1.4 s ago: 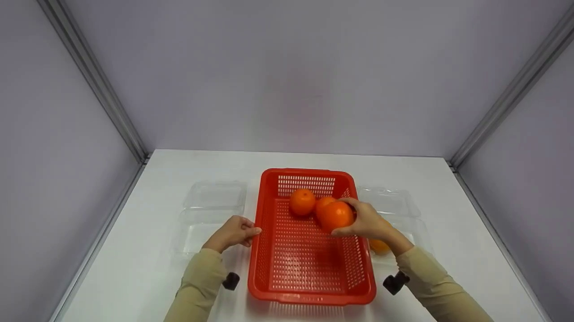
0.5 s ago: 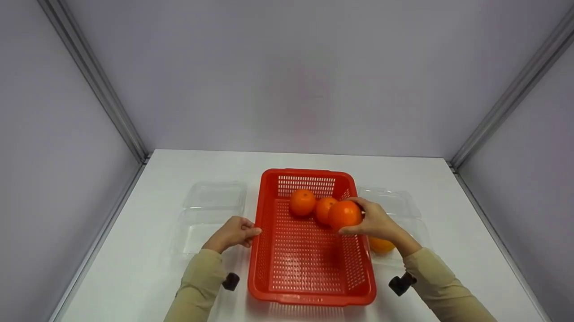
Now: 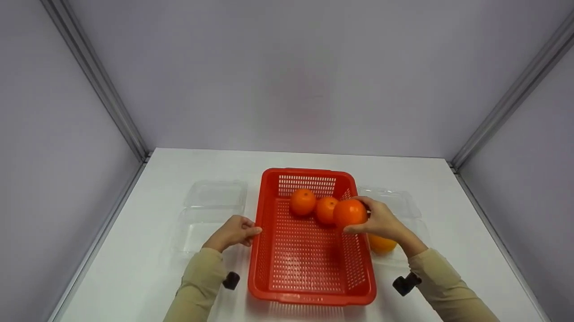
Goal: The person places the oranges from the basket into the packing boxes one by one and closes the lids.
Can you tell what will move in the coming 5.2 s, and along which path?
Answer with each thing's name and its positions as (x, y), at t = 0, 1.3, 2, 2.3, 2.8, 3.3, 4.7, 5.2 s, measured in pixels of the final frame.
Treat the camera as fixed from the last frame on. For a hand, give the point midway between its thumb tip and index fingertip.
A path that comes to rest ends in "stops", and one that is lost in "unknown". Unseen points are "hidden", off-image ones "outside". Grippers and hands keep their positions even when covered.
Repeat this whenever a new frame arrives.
dark orange fruit: (351, 214) (366, 214) (374, 214) (378, 214) (382, 214) (385, 216) (392, 218) (395, 220)
right hand: (346, 212) (362, 213) (370, 211) (374, 212) (379, 211) (382, 213) (388, 216) (392, 217)

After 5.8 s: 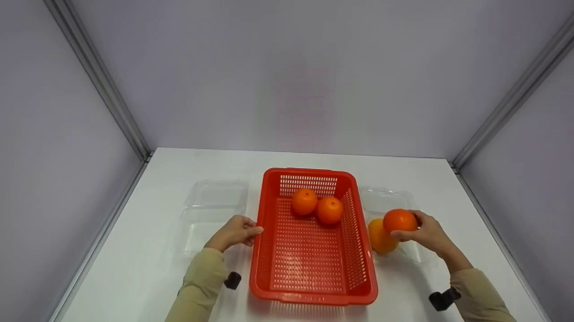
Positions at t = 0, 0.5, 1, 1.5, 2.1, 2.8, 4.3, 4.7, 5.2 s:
dark orange fruit: (400, 223) (403, 225) (405, 225) (408, 225) (411, 226) (414, 227) (414, 232) stops
right hand: (396, 220) (400, 222) (401, 222) (404, 222) (407, 223) (411, 225) (411, 230) stops

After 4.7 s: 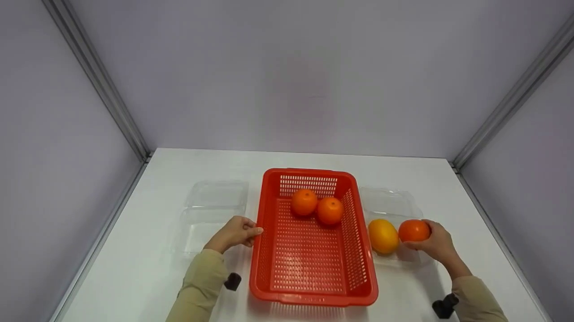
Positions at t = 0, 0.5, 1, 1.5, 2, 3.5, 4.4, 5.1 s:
right hand: (411, 231) (411, 232) (410, 233) (409, 232) (409, 233) (425, 220) (426, 215) (423, 213)

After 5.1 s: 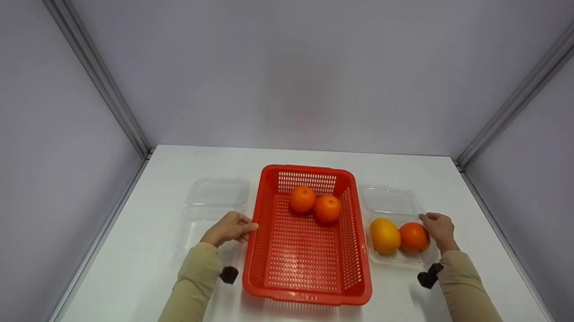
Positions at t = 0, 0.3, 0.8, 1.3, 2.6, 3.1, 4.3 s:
clear plastic clamshell box: (397, 224) (397, 223) (397, 222) (397, 219) (407, 216) (408, 217) (410, 222)
left hand: (258, 225) (258, 225) (258, 225) (258, 225) (256, 224) (259, 214) (334, 218)
right hand: (423, 213) (421, 214) (421, 212) (422, 212) (435, 201) (441, 196) (442, 206)

